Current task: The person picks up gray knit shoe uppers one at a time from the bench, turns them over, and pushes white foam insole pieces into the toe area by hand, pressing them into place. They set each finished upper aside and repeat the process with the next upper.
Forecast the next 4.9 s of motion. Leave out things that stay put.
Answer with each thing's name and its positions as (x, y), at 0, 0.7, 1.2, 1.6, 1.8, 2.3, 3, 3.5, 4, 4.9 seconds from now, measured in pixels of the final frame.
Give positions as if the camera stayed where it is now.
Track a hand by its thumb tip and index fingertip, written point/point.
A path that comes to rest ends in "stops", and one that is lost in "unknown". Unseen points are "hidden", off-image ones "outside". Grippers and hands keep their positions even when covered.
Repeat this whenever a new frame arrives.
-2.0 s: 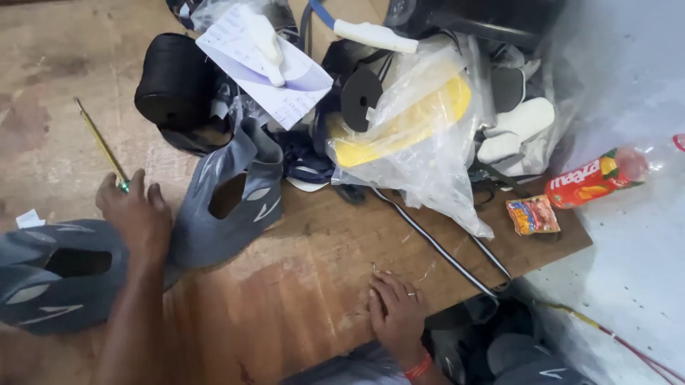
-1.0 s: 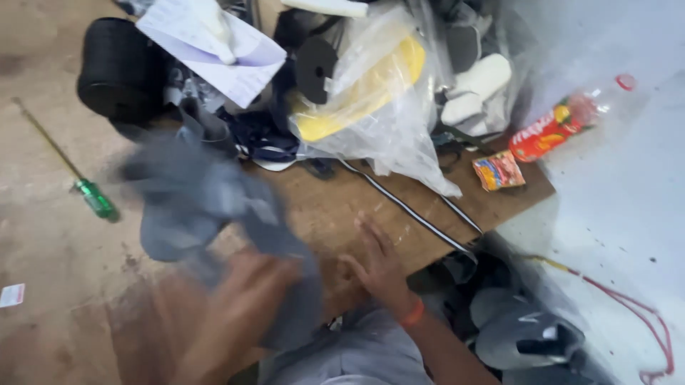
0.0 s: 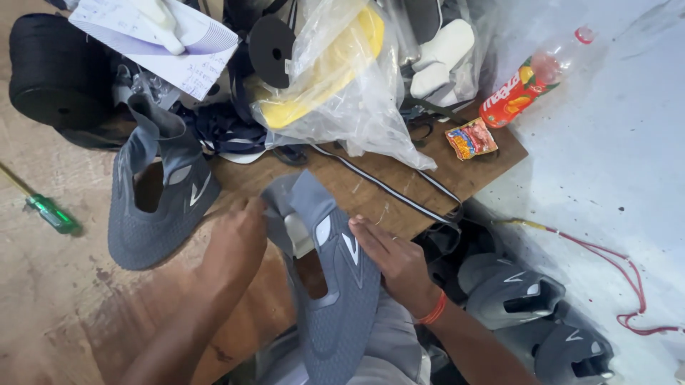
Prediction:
gray knit shoe upper: (332, 273) (335, 251) (338, 259) (308, 219) (300, 217) (289, 197) (303, 193) (303, 197) (277, 180) (286, 183)
left hand: (257, 219)/(256, 206) (299, 205)/(308, 184) (287, 199)/(299, 184) (326, 300)/(338, 281) (327, 268)/(339, 232) (304, 229)/(277, 199) (295, 211)/(285, 206) (311, 219)/(301, 208) (317, 226)/(309, 208) (326, 222)/(312, 203)
right hand: (373, 246)/(355, 220) (378, 232)/(363, 203) (371, 233)/(350, 207) (355, 218)/(342, 202) (354, 218)/(339, 204) (324, 219)/(323, 213) (316, 218)/(318, 211) (322, 212)/(324, 198) (286, 210)/(283, 209) (307, 205)/(301, 206)

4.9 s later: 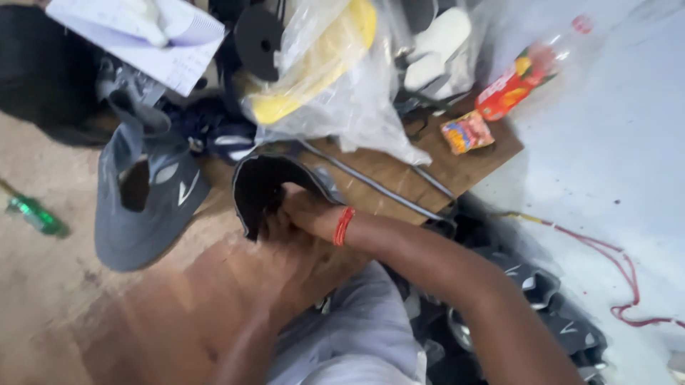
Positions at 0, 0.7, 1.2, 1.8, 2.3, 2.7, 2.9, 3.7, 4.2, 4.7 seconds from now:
gray knit shoe upper: (278, 184) (313, 195) (306, 186) (306, 203) (318, 193) (292, 173) (299, 175) (298, 187) (310, 186) (309, 212)
left hand: (319, 223)/(305, 205) (322, 212)/(313, 204) (350, 270)/(325, 217) (316, 245)/(314, 214) (304, 221)/(304, 219) (284, 205)/(285, 195) (284, 221)/(284, 215) (288, 226)/(292, 204) (298, 224)/(302, 205) (300, 232)/(303, 213)
right hand: (300, 206)/(294, 207) (318, 216)/(311, 208) (311, 210)/(302, 209) (324, 223)/(306, 207) (314, 234)/(307, 216) (320, 241)/(307, 219) (322, 224)/(304, 203) (314, 225)/(307, 204) (324, 224)/(316, 203) (324, 236)/(311, 203)

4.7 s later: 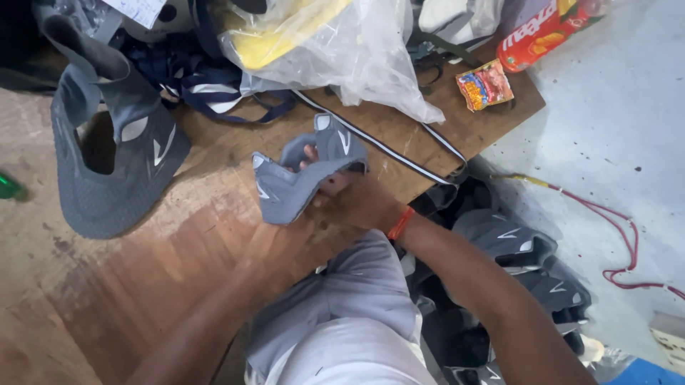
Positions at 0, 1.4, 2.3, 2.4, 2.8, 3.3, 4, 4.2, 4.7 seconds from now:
gray knit shoe upper: (307, 171) (250, 173) (272, 173) (268, 178) (256, 168) (267, 177) (281, 193) (276, 187) (268, 194)
left hand: (297, 193)/(300, 171) (277, 173)/(274, 151) (288, 165)/(293, 149) (286, 165)/(292, 148) (288, 169)/(283, 134) (287, 170)/(288, 153) (280, 233)/(283, 213) (286, 244)/(288, 223) (302, 241)/(298, 210)
right hand: (324, 200)/(309, 163) (302, 179)/(292, 168) (322, 188)/(309, 165) (315, 192)/(304, 168) (326, 179)/(326, 176) (316, 193)/(308, 178) (306, 236)/(305, 201) (318, 227)/(301, 210) (294, 223)/(282, 206)

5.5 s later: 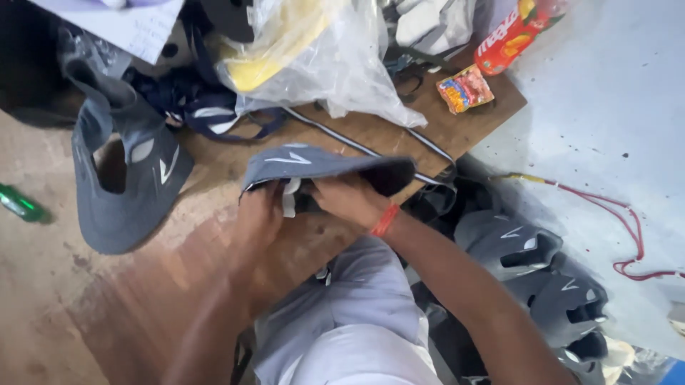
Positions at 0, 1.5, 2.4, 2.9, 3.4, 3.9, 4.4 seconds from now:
gray knit shoe upper: (316, 171) (314, 160) (323, 173) (328, 168) (313, 171) (320, 189) (609, 305)
left hand: (280, 189)/(288, 174) (286, 183)/(288, 175) (318, 218)/(306, 188) (317, 229)/(316, 188) (324, 225)/(318, 200) (307, 264)/(289, 217) (485, 319)/(515, 296)
right hand: (303, 189)/(293, 165) (300, 169)/(293, 156) (332, 181)/(324, 165) (330, 177)/(320, 161) (251, 220)/(263, 198) (341, 253)/(335, 225) (317, 251)/(312, 251)

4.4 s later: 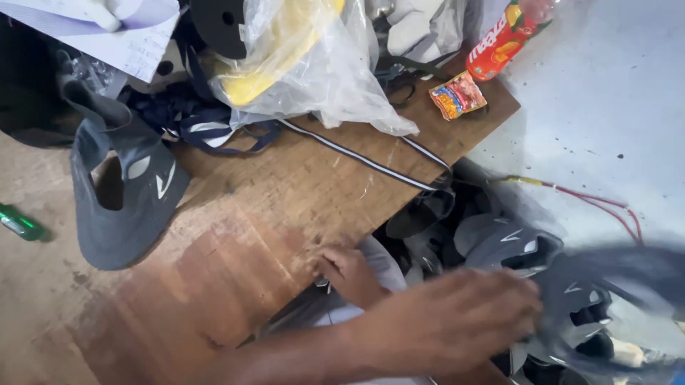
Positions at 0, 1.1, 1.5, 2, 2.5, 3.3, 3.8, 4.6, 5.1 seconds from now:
gray knit shoe upper: (122, 182) (329, 257) (285, 219) (280, 196) (260, 171) (280, 165) (271, 153) (286, 145) (283, 160)
left hand: (484, 326)/(513, 302) (313, 230)/(283, 174) (207, 188)/(187, 150) (331, 263)/(329, 247) (275, 185)/(253, 178) (288, 186)/(280, 183) (302, 207)/(288, 184) (300, 207)/(286, 181) (303, 209)/(294, 198)
right hand: (317, 260)/(313, 259) (352, 225)/(349, 189) (318, 199)/(308, 162) (333, 199)/(317, 170) (294, 183)/(294, 178) (300, 180)/(300, 172) (281, 186)/(286, 186) (281, 172)/(288, 163) (291, 170)/(279, 181)

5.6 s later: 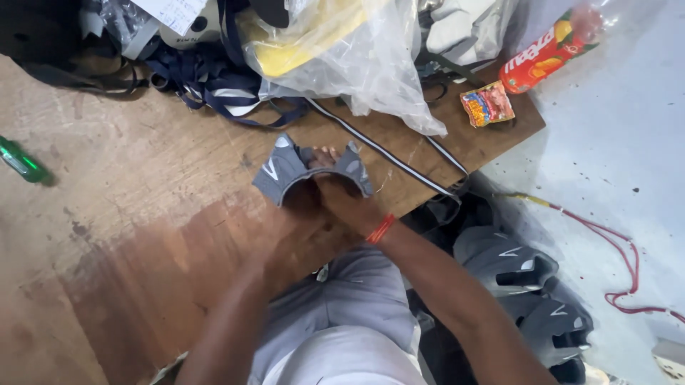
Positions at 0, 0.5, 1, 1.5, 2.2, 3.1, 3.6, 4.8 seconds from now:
gray knit shoe upper: (310, 173) (318, 155) (296, 144) (308, 160) (312, 144) (314, 163) (336, 168) (274, 190)
left hand: (317, 202)/(314, 189) (314, 201)/(316, 194) (288, 182)/(291, 155) (299, 217)/(301, 183) (303, 175)/(306, 161) (294, 198)/(299, 172) (297, 181)/(300, 155) (291, 185)/(289, 166)
right hand: (323, 184)/(310, 163) (325, 186)/(318, 171) (325, 189)/(322, 180) (326, 188)/(315, 172) (329, 188)/(317, 172) (317, 217)/(306, 182) (301, 206)/(294, 176) (315, 201)/(310, 182)

